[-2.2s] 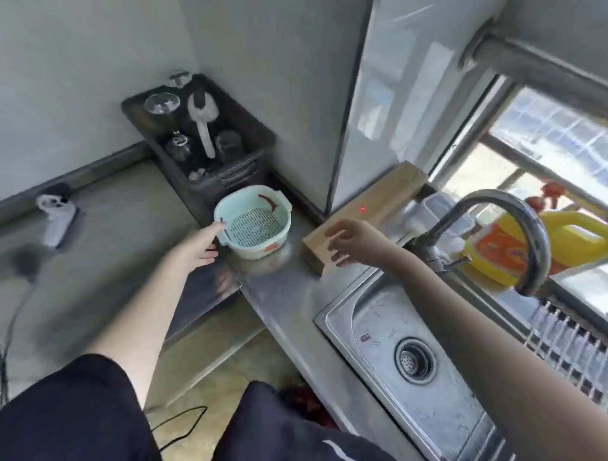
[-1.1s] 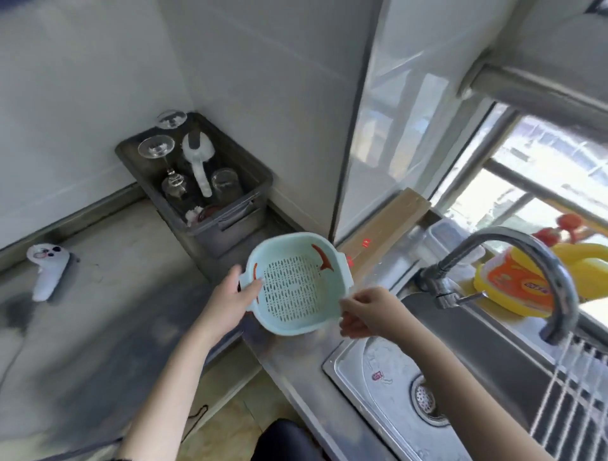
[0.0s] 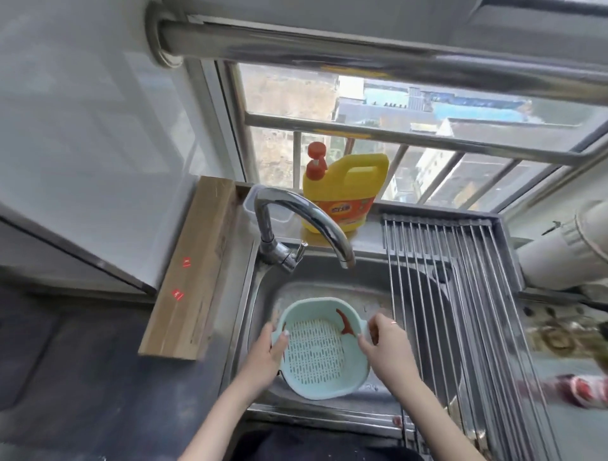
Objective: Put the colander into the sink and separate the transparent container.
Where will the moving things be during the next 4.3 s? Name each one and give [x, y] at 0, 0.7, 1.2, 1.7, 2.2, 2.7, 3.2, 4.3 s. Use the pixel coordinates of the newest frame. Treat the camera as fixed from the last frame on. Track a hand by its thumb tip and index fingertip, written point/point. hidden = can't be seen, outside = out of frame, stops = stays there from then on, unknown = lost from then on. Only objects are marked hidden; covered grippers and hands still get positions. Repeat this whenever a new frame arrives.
mint green colander: [322, 348] [302, 358] [312, 364] [311, 348] [343, 301] [369, 316] [390, 312] [390, 312]
cream colander: hidden hidden hidden hidden [294, 336] [297, 337] [307, 324] [306, 332]
transparent plastic container: hidden hidden hidden hidden [287, 360] [286, 363] [295, 349] hidden
left hand: [287, 328]/[290, 333] [257, 335]/[270, 344] [283, 356]/[276, 360] [271, 343]/[267, 352] [265, 340]/[262, 346] [269, 338]/[268, 344] [281, 324]/[279, 329] [270, 310]/[275, 318]
right hand: [361, 332]/[369, 336] [341, 346]/[346, 345] [344, 350]/[348, 351] [348, 329]/[349, 331] [356, 331]/[357, 332] [364, 339]/[357, 345] [355, 342]/[354, 345] [338, 356]/[340, 349]

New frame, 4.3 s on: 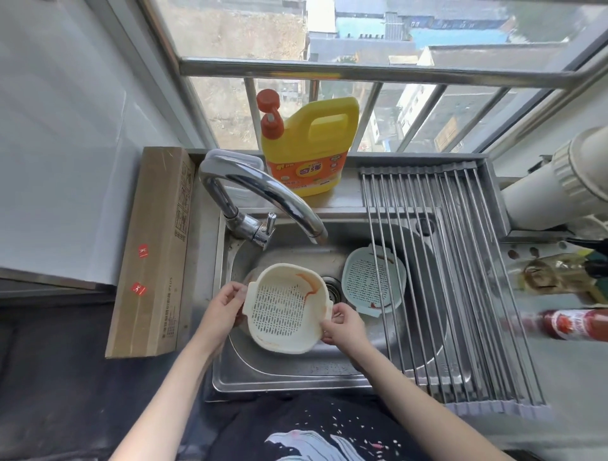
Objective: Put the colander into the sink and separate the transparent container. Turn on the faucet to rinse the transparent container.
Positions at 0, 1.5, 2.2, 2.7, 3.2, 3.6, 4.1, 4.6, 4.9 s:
cream colander: [287, 308] [390, 317] stops
transparent plastic container: hidden [284, 315] [293, 310] [305, 296] [311, 271] [329, 191] [327, 190] [295, 292] [293, 302]
red detergent pump head: [268, 100] [268, 100] [268, 100] [268, 100] [268, 100] [268, 103] [269, 120] [267, 100] [267, 100]
left hand: [247, 290]/[252, 298] [288, 308]/[268, 300] [267, 310]/[262, 299] [266, 307]/[267, 300] [257, 271]/[261, 279] [260, 202]/[268, 210] [255, 183]/[266, 207] [240, 281]/[238, 291] [244, 297]/[241, 306]
right hand: [324, 325]/[326, 318] [377, 330]/[361, 330] [345, 290]/[336, 288] [294, 228]/[281, 212] [347, 97]/[338, 144] [204, 59]/[252, 73] [213, 78]/[260, 100] [303, 169]/[331, 202] [258, 238]/[287, 236]

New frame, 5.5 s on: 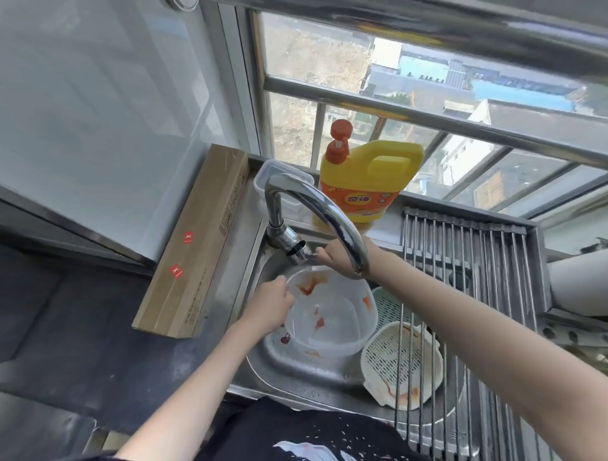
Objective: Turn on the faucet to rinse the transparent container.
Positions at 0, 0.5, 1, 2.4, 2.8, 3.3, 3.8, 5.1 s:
transparent plastic container: [329, 311] [339, 314] [354, 321] [335, 309] [345, 303] [350, 302] [338, 300] [341, 299]
left hand: [285, 291]/[282, 297] [295, 292]/[291, 298] [308, 300]/[304, 305] [291, 296]/[295, 291] [301, 298]/[305, 293] [311, 310]/[315, 315] [299, 299]/[304, 300] [304, 319]/[311, 318]
right hand: [319, 243]/[335, 258] [329, 255]/[340, 268] [388, 262]/[384, 292] [378, 314]/[375, 311] [389, 318]/[396, 345] [391, 297]/[407, 324] [364, 322]/[359, 286] [361, 353]/[352, 346]

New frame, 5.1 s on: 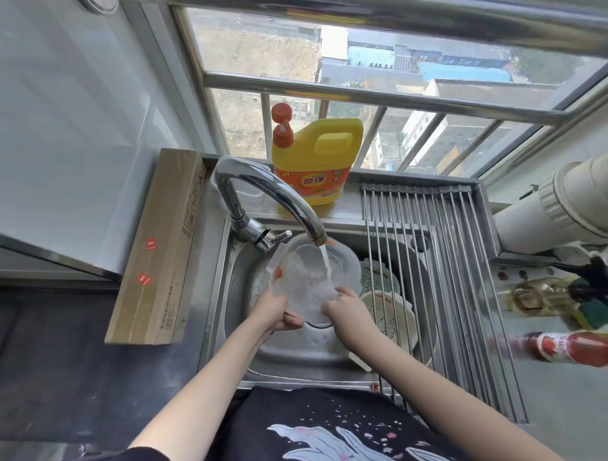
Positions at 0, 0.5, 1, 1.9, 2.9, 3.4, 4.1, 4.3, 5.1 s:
transparent plastic container: [313, 278] [325, 292] [320, 298] [322, 289] [308, 297] [295, 300] [293, 298] [293, 294] [305, 295]
left hand: [282, 304]/[289, 302] [292, 318]/[298, 322] [286, 323]/[292, 328] [286, 316]/[293, 318] [267, 308]/[276, 324] [255, 299]/[258, 318] [249, 284]/[250, 307] [250, 289]/[252, 296] [281, 258]/[274, 262]
right hand: [340, 325]/[330, 320] [315, 346]/[311, 312] [317, 306]/[310, 294] [321, 313]/[294, 289] [341, 307]/[331, 298] [327, 305]/[332, 295] [315, 285]/[318, 280] [321, 262]/[325, 277] [335, 287]/[335, 304]

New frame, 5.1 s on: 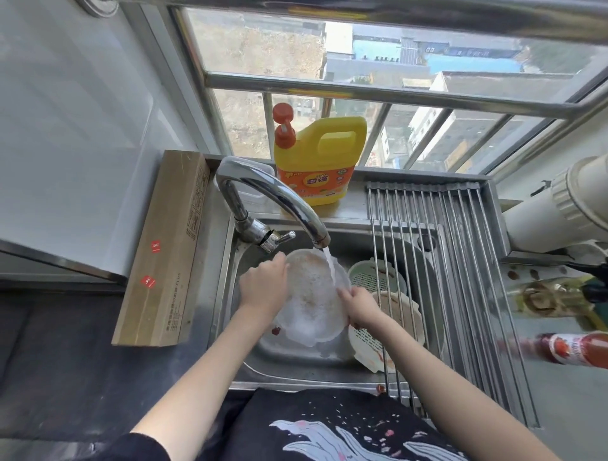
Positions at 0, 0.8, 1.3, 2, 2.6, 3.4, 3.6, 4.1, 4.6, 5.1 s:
transparent plastic container: [310, 296] [305, 301] [321, 297] [313, 284] [322, 295] [308, 287] [315, 287] [337, 258] [330, 297] [314, 284]
left hand: [285, 259]/[277, 264] [278, 306]/[284, 314] [284, 296]/[288, 306] [273, 279]/[274, 291] [284, 297]/[281, 308] [272, 294]/[267, 302] [279, 292]/[279, 303] [297, 304]/[304, 302] [293, 293]/[279, 280] [289, 317]/[292, 313]
right hand: [340, 288]/[340, 305] [324, 303]/[325, 273] [314, 324]/[309, 311] [320, 320]/[332, 318] [322, 304]/[317, 277] [345, 288]/[356, 269] [352, 293]/[346, 277] [381, 277]/[368, 232] [364, 265]/[363, 273] [344, 267]/[351, 276]

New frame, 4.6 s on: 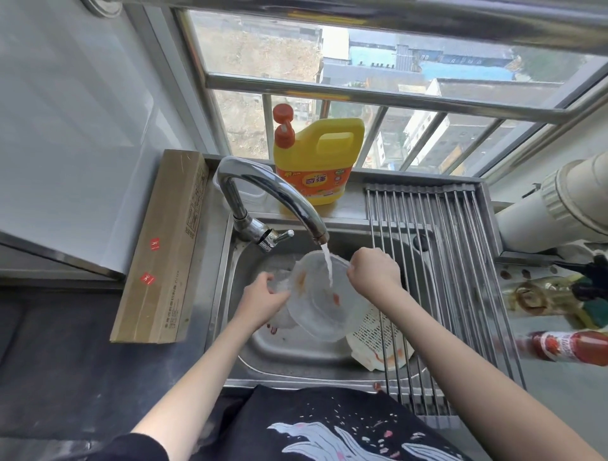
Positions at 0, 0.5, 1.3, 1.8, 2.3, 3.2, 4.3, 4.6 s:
transparent plastic container: [328, 295] [311, 282] [350, 266] [315, 254] [327, 267] [325, 262] [323, 274] [314, 271]
left hand: [291, 291]/[277, 279] [287, 315]/[290, 311] [338, 307]/[350, 309] [333, 304]/[344, 298] [318, 273]/[306, 288] [297, 285]/[293, 273] [299, 303]/[302, 294] [305, 300]/[312, 307]
right hand: [361, 264]/[360, 272] [342, 266]/[348, 274] [306, 298]/[323, 276] [322, 308]/[314, 303] [354, 298]/[356, 304] [310, 315]/[297, 291] [333, 319]/[330, 297] [338, 320]/[334, 317]

